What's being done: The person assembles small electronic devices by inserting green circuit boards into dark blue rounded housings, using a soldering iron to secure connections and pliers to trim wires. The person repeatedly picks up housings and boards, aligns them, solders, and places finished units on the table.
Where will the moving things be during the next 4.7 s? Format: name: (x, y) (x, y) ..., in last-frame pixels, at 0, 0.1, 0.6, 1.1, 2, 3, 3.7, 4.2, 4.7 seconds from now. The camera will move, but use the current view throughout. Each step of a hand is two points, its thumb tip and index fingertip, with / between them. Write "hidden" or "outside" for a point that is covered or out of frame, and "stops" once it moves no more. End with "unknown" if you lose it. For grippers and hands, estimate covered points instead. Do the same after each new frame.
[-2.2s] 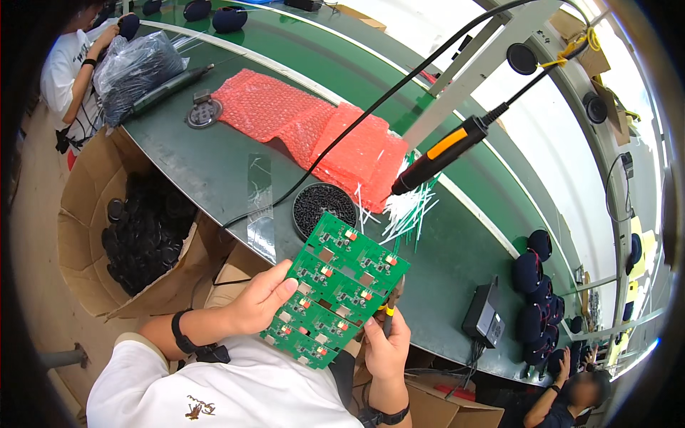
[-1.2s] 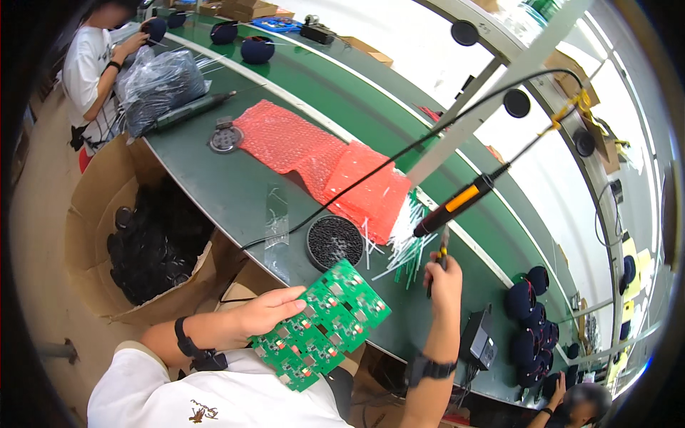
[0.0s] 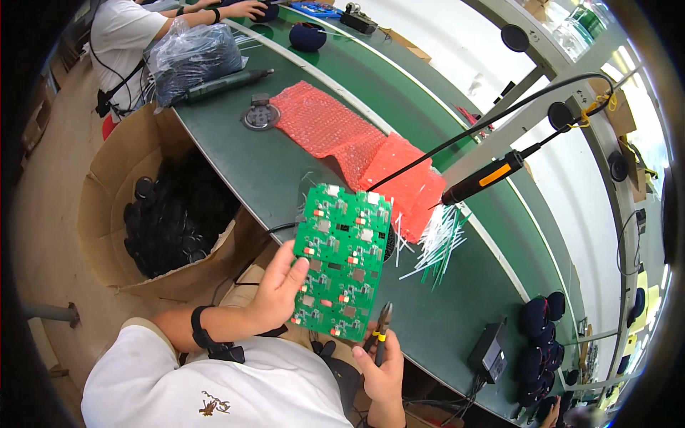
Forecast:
yellow-and-black cutting pliers: (380, 334) (370, 337) (364, 335) (358, 337) (377, 323) (402, 322) (373, 323) (378, 325) (476, 308)
green circuit board panel: (340, 262) (336, 251) (337, 246) (332, 249) (340, 270) (288, 226) (287, 166) stops
small green circuit board: hidden hidden hidden hidden hidden (423, 240) (371, 245) (370, 281) (306, 179)
small green circuit board: hidden hidden hidden hidden hidden (386, 217) (328, 231) (329, 262) (277, 176)
left hand: (306, 261)/(318, 245) (299, 254)/(312, 241) (292, 243)/(309, 236) (291, 237)/(309, 234) (299, 258)/(315, 257) (265, 188)/(279, 180) (340, 244)/(343, 214) (337, 273)/(343, 249) (281, 191)/(281, 158)
right hand: (353, 348)/(367, 324) (346, 352)/(360, 327) (343, 347)/(353, 329) (335, 351)/(337, 332) (351, 336)/(356, 314) (376, 328)/(379, 311) (355, 332)/(360, 312) (358, 337)/(353, 322) (458, 310)/(466, 297)

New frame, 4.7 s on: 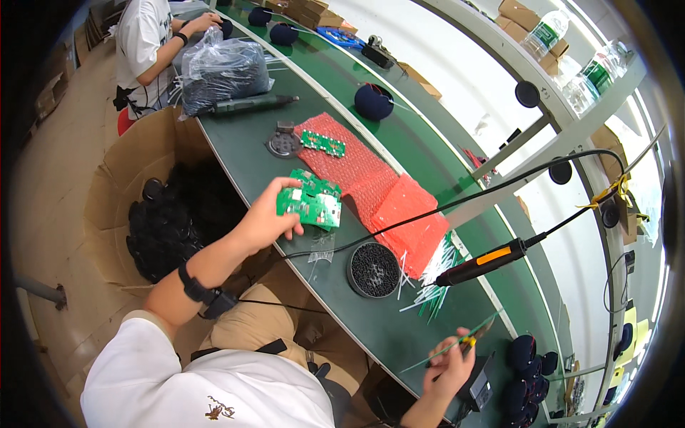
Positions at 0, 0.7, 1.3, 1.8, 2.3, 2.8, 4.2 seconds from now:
yellow-and-black cutting pliers: (468, 340) (465, 292) stops
small green circuit board: (323, 211) (324, 191) (361, 315) (346, 322) (418, 355) (415, 349) (382, 329)
small green circuit board: (292, 202) (295, 178) (342, 294) (337, 301) (327, 192) stops
round black plastic cover: (284, 142) (284, 142) (284, 142) (284, 142) (284, 142) (272, 136) (381, 329)
left hand: (299, 219)/(302, 188) (294, 182)/(287, 165) (349, 303)/(352, 281) (344, 310)/(352, 286) (326, 197)/(327, 174) (260, 120)/(266, 104) (352, 343)/(373, 328)
right hand: (451, 341)/(459, 330) (463, 292)/(476, 293) (356, 306)/(353, 305) (353, 320)/(352, 321) (417, 344)/(419, 344) (420, 344)/(427, 338) (384, 336)/(394, 325)

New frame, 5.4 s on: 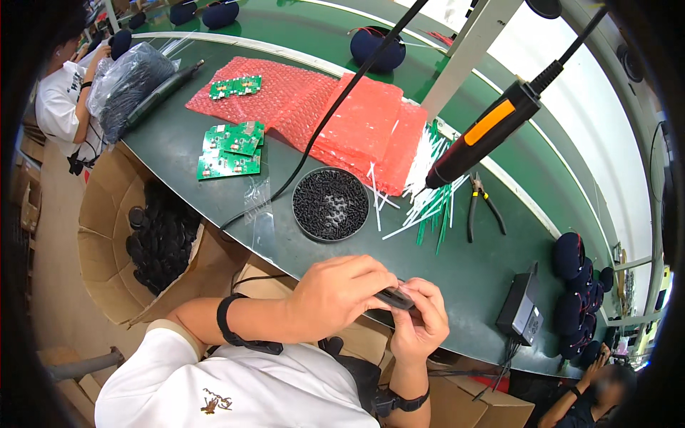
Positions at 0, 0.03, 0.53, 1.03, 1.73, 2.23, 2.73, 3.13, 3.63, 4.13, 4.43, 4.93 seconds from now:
round black plastic cover: (394, 297) (394, 297) (394, 299) (395, 298) (396, 297) (394, 298) (381, 281) (381, 282) (381, 283) (377, 288) stops
black-and-orange electric screwdriver: (484, 134) (484, 134) (484, 134) (484, 134) (484, 134) (484, 134) (484, 134) (484, 134) (484, 134) (484, 134) (467, 104) (499, 229)
left hand: (386, 303)/(391, 281) (386, 303)/(391, 281) (378, 301)/(395, 283) (383, 299)/(401, 283) (384, 297)/(402, 283) (380, 294)/(400, 282) (356, 330)/(373, 297) (356, 332)/(373, 298) (355, 329)/(373, 297) (355, 283)/(358, 265) (346, 211)/(342, 204) (359, 269)/(366, 262)
right hand: (388, 300)/(401, 286) (388, 301)/(401, 287) (388, 303)/(401, 293) (392, 303)/(403, 292) (392, 304)/(405, 294) (386, 305)/(401, 292) (387, 325)/(384, 307) (383, 307)/(396, 286) (382, 305)/(395, 285) (418, 267)/(431, 242) (427, 122)/(454, 96) (491, 231)/(486, 187)

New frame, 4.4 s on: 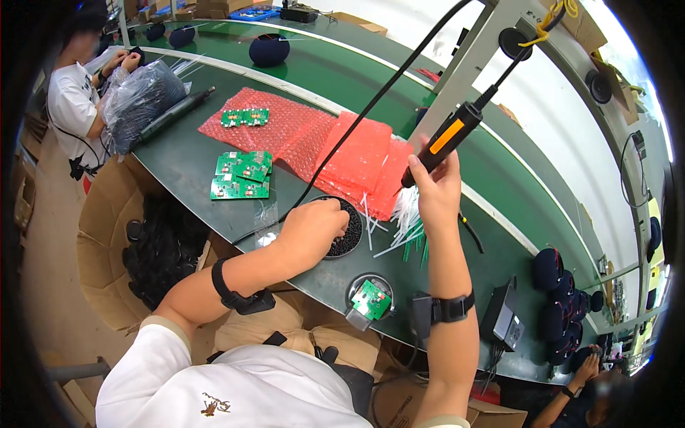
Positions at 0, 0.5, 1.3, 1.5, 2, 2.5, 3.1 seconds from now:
black-and-orange electric screwdriver: (443, 142) (453, 234) (443, 262) (442, 262) (442, 262) (441, 260) (437, 270)
left hand: (341, 233)/(338, 227) (353, 282)/(360, 276) (366, 295)/(371, 285) (368, 295)/(374, 284) (367, 303)/(376, 282) stops
right hand: (411, 157)/(434, 134) (458, 239)/(455, 209) (433, 257)/(446, 241) (427, 255)/(442, 241) (408, 253)/(432, 241) (402, 251)/(428, 241) (390, 256)/(415, 250)

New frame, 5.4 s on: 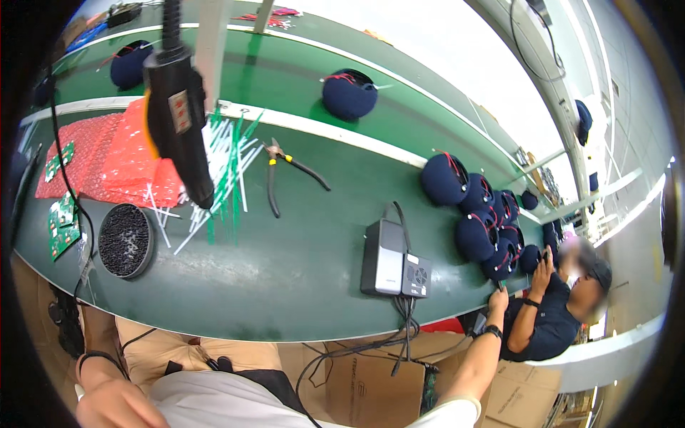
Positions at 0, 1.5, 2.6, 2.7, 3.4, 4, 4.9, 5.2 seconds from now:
yellow-and-black cutting pliers: (281, 163) (281, 163) (307, 325) (298, 324) (271, 303) (303, 260) (295, 258) (292, 257)
dark blue rounded housing: (349, 94) (165, 307) (206, 298) (205, 299) (186, 297) (187, 296) (277, 264) (330, 110)
right hand: (496, 288)/(503, 285) (234, 340)/(229, 325) (302, 331)/(312, 314) (296, 334)/(304, 315) (270, 312)/(268, 289) (292, 272)/(308, 253) (293, 312)/(334, 279) (329, 123)/(354, 110)

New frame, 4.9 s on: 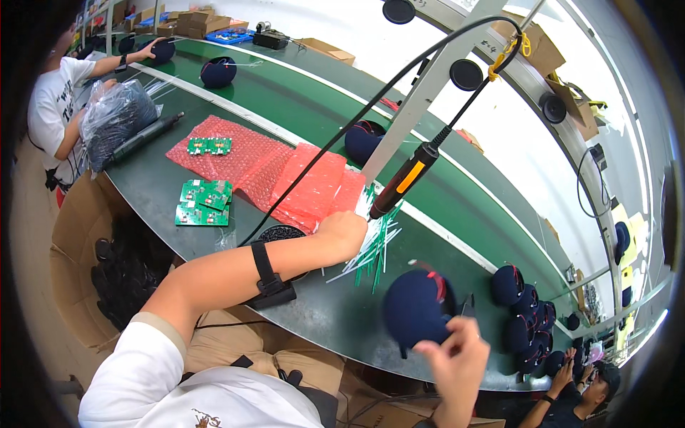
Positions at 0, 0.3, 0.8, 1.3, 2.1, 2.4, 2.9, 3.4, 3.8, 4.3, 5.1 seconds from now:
yellow-and-black cutting pliers: (412, 313) (412, 311) (412, 311) (412, 311) (412, 311) (413, 324) (375, 349) (371, 344) (401, 319) stops
dark blue rounded housing: (420, 308) (452, 219) (471, 214) stops
dark blue rounded housing: (365, 142) (365, 142) (365, 142) (423, 172) (342, 312) (322, 302) (329, 302) (326, 303) (334, 307) (331, 305) (433, 184)
left hand: (350, 240)/(348, 235) (355, 238)/(350, 228) (321, 327)/(321, 320) (320, 322)/(321, 319) (347, 354)/(363, 299) (362, 353)/(377, 312) (351, 342)/(373, 322) (363, 339)/(370, 324) (354, 268)/(349, 265) (351, 242)/(343, 236) (252, 172)/(262, 161)
right hand: (415, 341)/(447, 326) (450, 228)/(468, 223) (407, 176)/(414, 153) (421, 203)/(438, 186) (407, 328)/(430, 315) (404, 334)/(423, 323) (368, 354)/(383, 343) (361, 347)/(374, 336) (388, 329)/(411, 317) (328, 345)/(347, 323) (433, 198)/(447, 189)

